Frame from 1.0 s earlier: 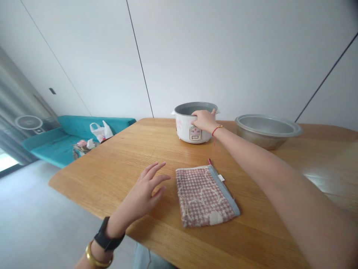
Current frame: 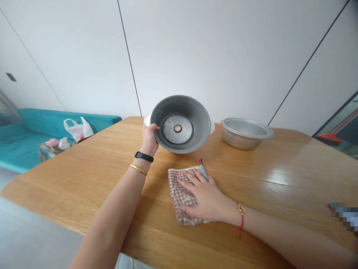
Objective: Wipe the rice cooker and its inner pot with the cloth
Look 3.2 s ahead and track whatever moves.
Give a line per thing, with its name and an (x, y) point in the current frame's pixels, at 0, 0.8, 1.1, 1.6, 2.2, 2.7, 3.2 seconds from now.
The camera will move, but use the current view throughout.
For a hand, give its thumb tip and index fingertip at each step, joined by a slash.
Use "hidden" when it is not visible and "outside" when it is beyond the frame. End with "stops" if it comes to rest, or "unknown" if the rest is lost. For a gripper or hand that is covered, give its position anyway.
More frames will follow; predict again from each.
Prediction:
white rice cooker: (183, 128) (187, 129) (188, 129) (190, 130) (181, 127) (184, 130) (189, 131)
red and white checked cloth: (191, 194) (185, 152) (172, 145) (180, 108) (195, 118) (203, 120) (181, 158)
right hand: (181, 212)/(177, 181) (178, 149)/(181, 151) (167, 127)/(162, 127) (174, 118)/(173, 106) (190, 125)/(186, 118) (191, 128)/(186, 127) (175, 148)/(168, 147)

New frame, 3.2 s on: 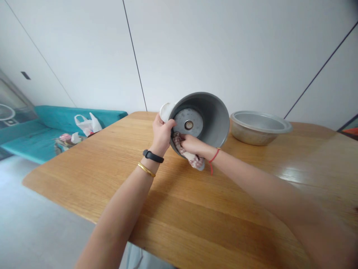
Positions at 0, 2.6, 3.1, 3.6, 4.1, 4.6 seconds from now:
white rice cooker: (197, 125) (188, 124) (190, 125) (189, 124) (198, 124) (196, 123)
red and white checked cloth: (188, 153) (189, 139) (208, 130) (193, 139) (203, 131) (201, 134)
left hand: (175, 122)/(170, 107) (167, 113)/(161, 116) (193, 124)/(189, 120) (192, 75)/(199, 85) (191, 113)/(186, 113) (187, 112)/(181, 114)
right hand: (181, 143)/(174, 142) (183, 151)/(173, 143) (203, 138)/(206, 125) (188, 147)/(188, 134) (192, 141)/(194, 128) (191, 143)/(195, 130)

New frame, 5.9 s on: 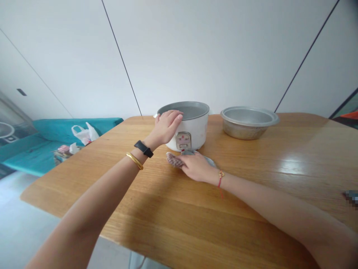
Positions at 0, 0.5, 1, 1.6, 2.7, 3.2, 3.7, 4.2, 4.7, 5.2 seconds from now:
silver metal inner pot: (248, 123) (247, 123) (226, 54) (182, 111) (243, 96) (251, 95) stops
white rice cooker: (185, 127) (184, 128) (184, 128) (184, 128) (240, 111) (247, 110) stops
red and white checked cloth: (189, 159) (260, 177) (260, 177) (260, 177) (260, 177) (260, 177) (267, 142) (267, 143) (267, 143) (270, 144)
left hand: (179, 114)/(183, 116) (157, 138)/(155, 133) (156, 142)/(155, 137) (155, 142)/(153, 136) (164, 150)/(165, 149) (171, 160)/(166, 152) (172, 161)/(167, 153) (160, 148)/(160, 147) (155, 152)/(152, 147) (156, 152)/(152, 147)
right hand: (184, 162)/(178, 161) (262, 120)/(260, 123) (257, 68)/(248, 67) (202, 106)/(204, 105) (251, 111)/(253, 103) (229, 141)/(236, 133) (244, 139)/(238, 135) (198, 142)/(202, 137) (204, 142)/(205, 139) (236, 135)/(246, 134)

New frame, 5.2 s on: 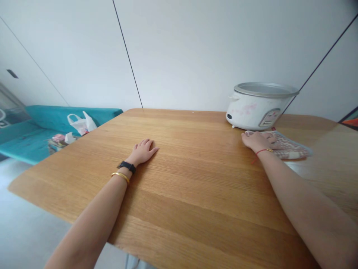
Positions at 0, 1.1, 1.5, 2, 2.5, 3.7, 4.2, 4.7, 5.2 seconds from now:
left hand: (158, 147)/(153, 141) (157, 147)/(153, 141) (157, 147)/(151, 136) (157, 147)/(146, 133) (157, 147)/(153, 140) (156, 146)/(151, 137) (157, 146)/(147, 133) (155, 145)/(149, 135) (155, 145)/(147, 132)
right hand: (243, 134)/(253, 134) (211, 140)/(212, 136) (211, 140)/(212, 134) (211, 140)/(212, 136) (211, 140)/(212, 135) (211, 140)/(212, 134) (211, 140)/(212, 135) (211, 140)/(213, 132) (211, 140)/(211, 135)

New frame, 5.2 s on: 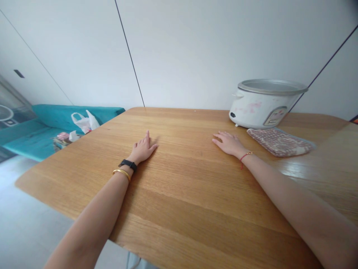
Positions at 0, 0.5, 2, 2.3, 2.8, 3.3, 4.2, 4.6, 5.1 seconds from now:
left hand: (156, 144)/(148, 131) (156, 144)/(151, 135) (156, 144)/(153, 140) stops

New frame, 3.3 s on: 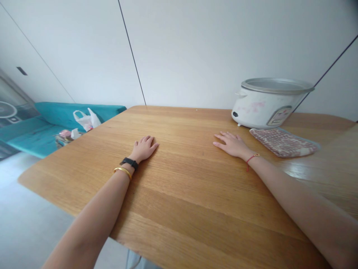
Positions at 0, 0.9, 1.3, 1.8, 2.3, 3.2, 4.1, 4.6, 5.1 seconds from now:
left hand: (157, 143)/(154, 138) (157, 142)/(156, 138) (157, 143)/(156, 138) (157, 143)/(156, 138) (157, 143)/(151, 131) (157, 143)/(154, 134) (157, 143)/(152, 134) (157, 143)/(152, 134) (157, 143)/(155, 140)

